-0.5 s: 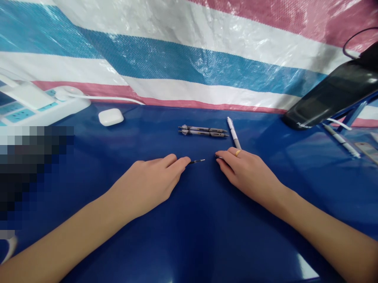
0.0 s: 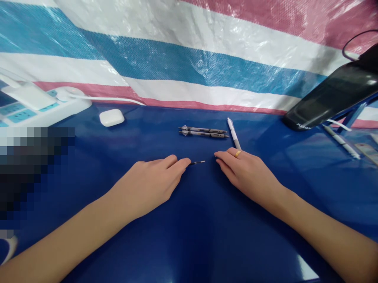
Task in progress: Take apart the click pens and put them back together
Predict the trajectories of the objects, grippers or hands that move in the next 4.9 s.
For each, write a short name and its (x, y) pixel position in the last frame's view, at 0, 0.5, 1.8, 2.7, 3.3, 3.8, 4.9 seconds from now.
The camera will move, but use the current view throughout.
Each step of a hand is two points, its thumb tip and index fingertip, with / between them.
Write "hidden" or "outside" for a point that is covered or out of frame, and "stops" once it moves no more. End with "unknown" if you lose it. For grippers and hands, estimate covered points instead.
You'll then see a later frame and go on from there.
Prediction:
white click pen with grey grip: (194, 163) (195, 162) (197, 167) (202, 171) (202, 173) (203, 175) (201, 181)
silver pen tip cone: hidden hidden hidden (207, 173) (208, 174) (209, 176) (206, 181)
left hand: (179, 173)/(188, 163) (178, 173)/(191, 160) (183, 176)/(191, 167) (185, 182)/(197, 172) (180, 182)/(198, 174) (177, 183)/(198, 175) (191, 189)/(200, 180)
right hand: (222, 162)/(215, 156) (221, 163)/(214, 157) (214, 174)/(202, 166) (214, 178)/(201, 171) (211, 181)/(207, 175) (209, 182)/(206, 176) (207, 188)/(204, 183)

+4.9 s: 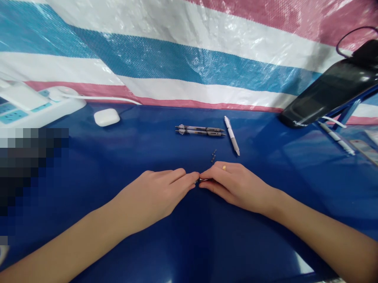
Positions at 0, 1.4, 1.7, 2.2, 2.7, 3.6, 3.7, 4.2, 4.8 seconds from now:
white click pen with grey grip: (198, 180) (195, 180) (195, 179) (196, 180) (196, 181) (197, 177) (197, 178) (187, 167) (189, 169)
left hand: (188, 188)/(197, 179) (190, 190)/(191, 181) (189, 188)/(188, 181) (189, 189)/(186, 186) (190, 190)/(188, 185) (185, 185)/(193, 177) (185, 184)/(193, 177) (178, 172)/(176, 162) (179, 172)/(177, 167)
right hand: (204, 187)/(201, 182) (203, 185)/(201, 181) (203, 185)/(202, 181) (202, 188)/(202, 181) (203, 187)/(203, 183) (205, 182)/(205, 182) (204, 182)/(206, 184) (207, 174)/(208, 172) (207, 177)/(210, 181)

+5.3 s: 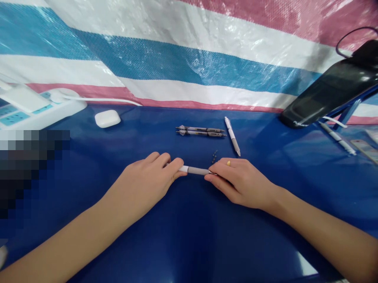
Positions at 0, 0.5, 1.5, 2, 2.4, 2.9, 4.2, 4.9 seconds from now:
white click pen with grey grip: (190, 170) (190, 170) (199, 147) (228, 131) (227, 133) (224, 124) stops
left hand: (181, 172)/(176, 168) (182, 173)/(179, 166) (177, 163)/(183, 141) (180, 172)/(185, 164) stops
right hand: (209, 179)/(210, 181) (209, 178)/(210, 180) (219, 162)/(218, 161) (237, 143)/(241, 149) (228, 147)/(232, 143) (226, 146)/(220, 137) (224, 147)/(217, 138) (223, 147)/(217, 134)

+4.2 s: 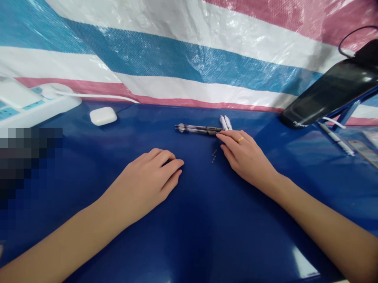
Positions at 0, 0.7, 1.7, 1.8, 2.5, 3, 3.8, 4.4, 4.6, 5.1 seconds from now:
clear click pen with dark grip: (200, 131) (200, 136) (203, 141) (203, 142) (203, 145) (205, 148) (196, 174) stops
left hand: (180, 172)/(184, 165) (180, 173)/(183, 165) (180, 172)/(183, 166) (180, 172)/(184, 165) (180, 172)/(184, 166) (179, 172)/(183, 166) (181, 179)/(193, 167) (186, 185)/(176, 188) (187, 185)/(178, 185) (184, 184)/(188, 174)
right hand: (224, 147)/(217, 137) (223, 147)/(217, 133) (224, 147)/(217, 134) (224, 148)/(217, 135) (224, 146)/(214, 137) (224, 143)/(215, 136) (212, 177)/(203, 172) (205, 187)/(203, 176) (209, 182)/(205, 176) (206, 181)/(203, 183)

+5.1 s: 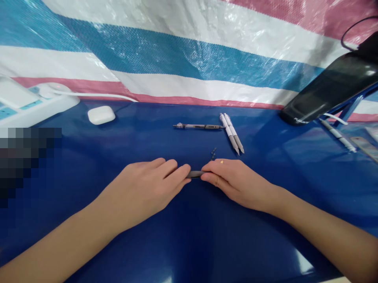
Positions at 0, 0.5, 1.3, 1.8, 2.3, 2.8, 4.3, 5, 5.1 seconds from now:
clear click pen with dark grip: (194, 175) (196, 178) (195, 183) (201, 183) (199, 184) (198, 179) (192, 175) stops
left hand: (183, 183)/(187, 172) (185, 188)/(187, 177) (189, 192)/(186, 185) (177, 189)/(196, 177) (179, 192)/(187, 185) (182, 183)/(189, 176) (184, 183)/(183, 178) stops
right hand: (204, 179)/(201, 181) (208, 181)/(207, 181) (217, 183)/(211, 186) (210, 186)/(211, 190) (215, 186)/(212, 190) (207, 182)/(209, 182) (206, 180)/(207, 180) (206, 180)/(205, 179) (205, 183)/(202, 174)

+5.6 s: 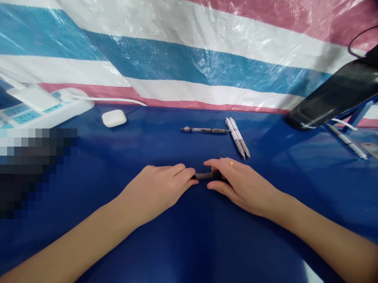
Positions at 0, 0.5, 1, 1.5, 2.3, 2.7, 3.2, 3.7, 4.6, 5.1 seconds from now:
clear click pen with dark grip: (201, 176) (201, 178) (202, 178) (202, 177) (201, 181) (192, 168) (193, 168) (191, 165) (196, 174) (192, 163)
left hand: (194, 183)/(191, 177) (193, 185)/(192, 179) (194, 187)/(192, 182) (194, 186)/(193, 180) (196, 187)/(194, 184) (186, 174)/(184, 174) (186, 175)/(185, 171) (183, 172)/(182, 168) (188, 180)/(189, 174) (183, 172)/(182, 168)
right hand: (212, 184)/(208, 173) (213, 180)/(211, 181) (213, 183)/(212, 180) (211, 183)/(209, 178) (211, 185)/(206, 179) (225, 167)/(218, 164) (220, 168)/(217, 162) (217, 169)/(214, 160) (215, 180)/(209, 173) (219, 169)/(215, 162)

